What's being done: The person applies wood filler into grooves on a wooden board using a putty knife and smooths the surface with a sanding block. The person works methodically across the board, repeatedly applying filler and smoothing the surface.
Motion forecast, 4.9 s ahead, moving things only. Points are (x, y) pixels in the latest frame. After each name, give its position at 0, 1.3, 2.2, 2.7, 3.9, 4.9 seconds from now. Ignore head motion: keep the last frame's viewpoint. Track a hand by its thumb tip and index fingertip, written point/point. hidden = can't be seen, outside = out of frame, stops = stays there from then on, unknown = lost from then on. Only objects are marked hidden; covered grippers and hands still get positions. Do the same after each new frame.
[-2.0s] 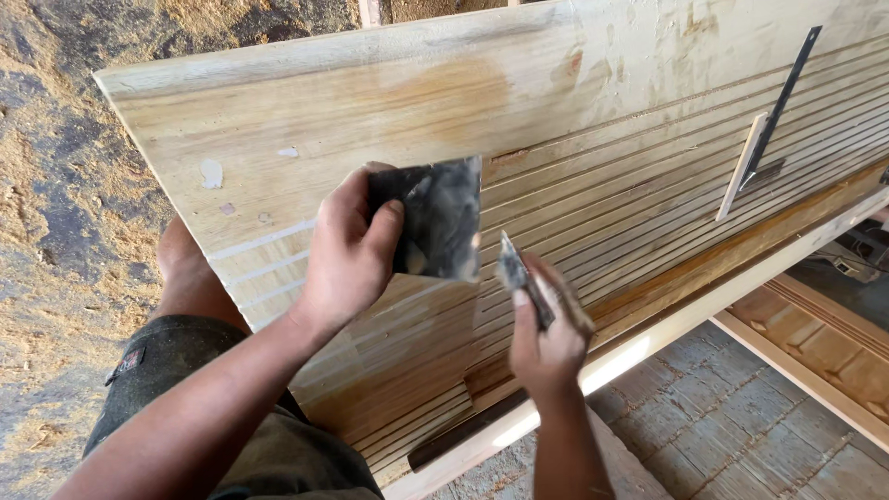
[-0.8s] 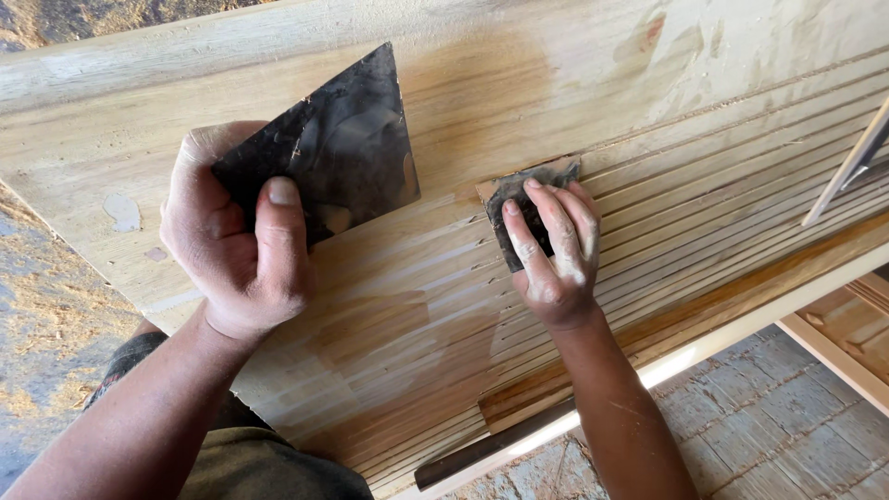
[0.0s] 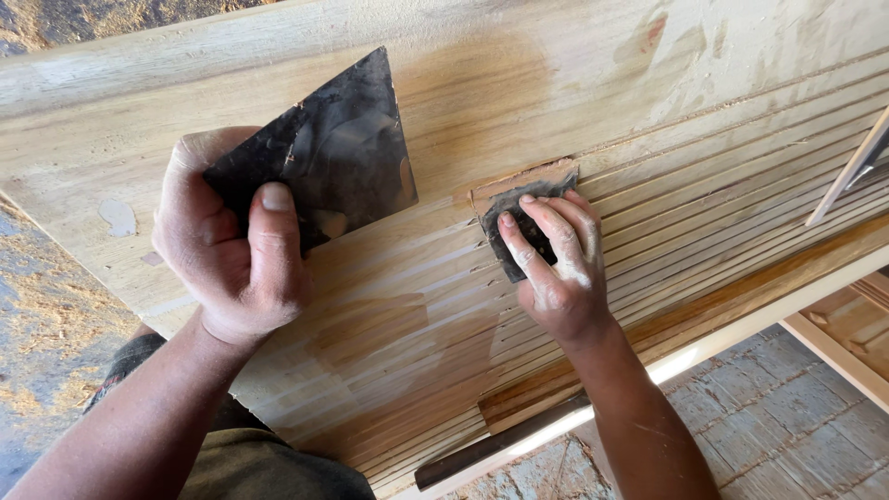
large dark metal scraper blade: (326, 156) (418, 265) (317, 137) (327, 156) (321, 153) (457, 282)
small putty-smeared metal scraper blade: (525, 218) (504, 351) (538, 222) (537, 219) (599, 188) (579, 345)
left hand: (262, 184)/(260, 151) (360, 246)/(379, 221) (259, 175)/(258, 141) (266, 181)/(266, 148) (263, 182)/(249, 157) (416, 273)/(425, 250)
right hand: (526, 243)/(501, 217) (499, 376)/(512, 346) (571, 240)/(539, 206) (535, 235)/(519, 211) (593, 202)/(576, 181) (570, 374)/(582, 344)

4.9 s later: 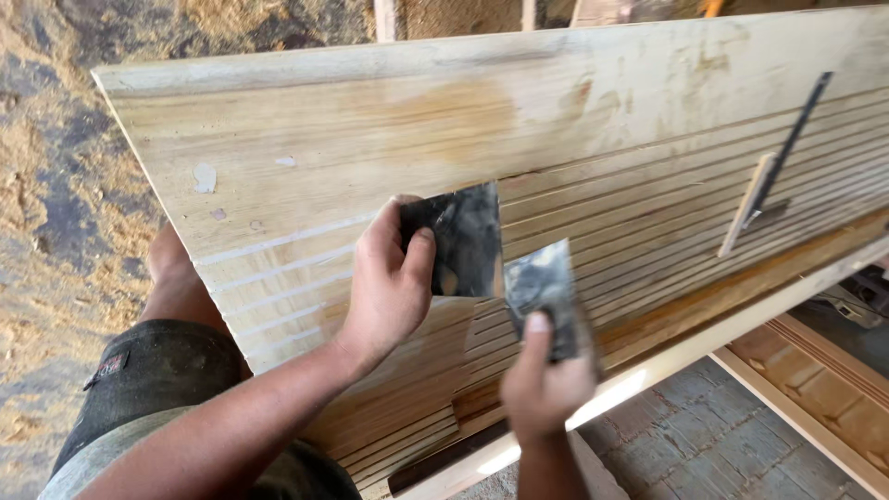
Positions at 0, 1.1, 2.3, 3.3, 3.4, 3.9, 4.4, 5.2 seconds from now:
large dark metal scraper blade: (454, 240) (473, 340) (382, 109) (402, 448) (403, 499) hidden hidden hidden
small putty-smeared metal scraper blade: (543, 296) (517, 364) (588, 187) (490, 426) (480, 428) outside hidden hidden
left hand: (424, 231)/(431, 217) (457, 312)/(468, 297) (340, 128)/(342, 105) (390, 413)/(417, 399) (372, 479)/(401, 467) unknown
right hand: (537, 318)/(546, 296) (524, 349)/(533, 353) (594, 194)/(577, 181) (535, 397)/(490, 416) (526, 404)/(474, 428) unknown

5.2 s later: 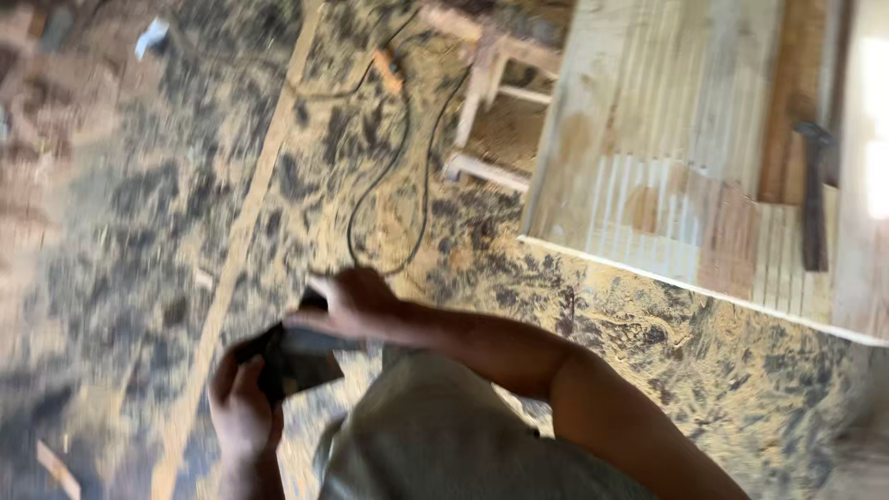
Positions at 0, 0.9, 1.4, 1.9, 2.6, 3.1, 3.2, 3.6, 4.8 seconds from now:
large dark metal scraper blade: (294, 362) (281, 422) (282, 455) (279, 448) (265, 441) (259, 428) (263, 412) (197, 376) outside
small putty-smeared metal scraper blade: (320, 324) (316, 457) (336, 424) (330, 421) (319, 423) (322, 395) (312, 389) (253, 354) outside
left hand: (259, 361)/(271, 343) (262, 424)/(279, 412) (246, 444)/(262, 431) (241, 433)/(259, 415) (230, 428)/(246, 408) (231, 414)/(253, 394) (224, 405)/(239, 382) (172, 386)/(185, 361) outside
right hand: (292, 320)/(318, 292) (309, 427)/(358, 413) (314, 415)/(363, 404) (302, 412)/(358, 403) (298, 411)/(352, 393) (305, 368)/(352, 366) (292, 352)/(341, 349) (215, 329)/(254, 287) outside

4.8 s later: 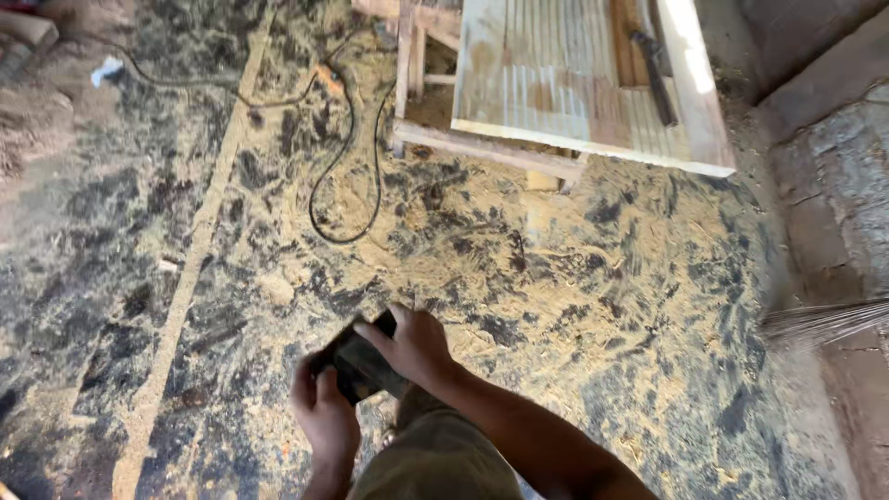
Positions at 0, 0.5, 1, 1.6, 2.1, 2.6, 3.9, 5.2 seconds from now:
large dark metal scraper blade: (347, 365) (487, 394) (553, 414) (551, 420) (525, 406) (513, 409) (486, 401) (503, 437)
small putty-smeared metal scraper blade: (376, 354) (506, 369) (567, 388) (563, 380) (546, 412) (545, 425) (526, 416) (525, 381)
left hand: (332, 369)/(338, 351) (464, 390)/(469, 376) (532, 409)/(531, 394) (525, 415)/(527, 399) (515, 415)/(515, 395) (508, 421)/(507, 403) (477, 423)/(474, 409) (475, 412)/(483, 392)
right hand: (360, 330)/(387, 314) (504, 340)/(524, 351) (559, 363)/(578, 376) (556, 362)/(572, 369) (539, 370)/(562, 376) (537, 385)/(557, 382) (523, 382)/(532, 371) (508, 360)/(523, 349)

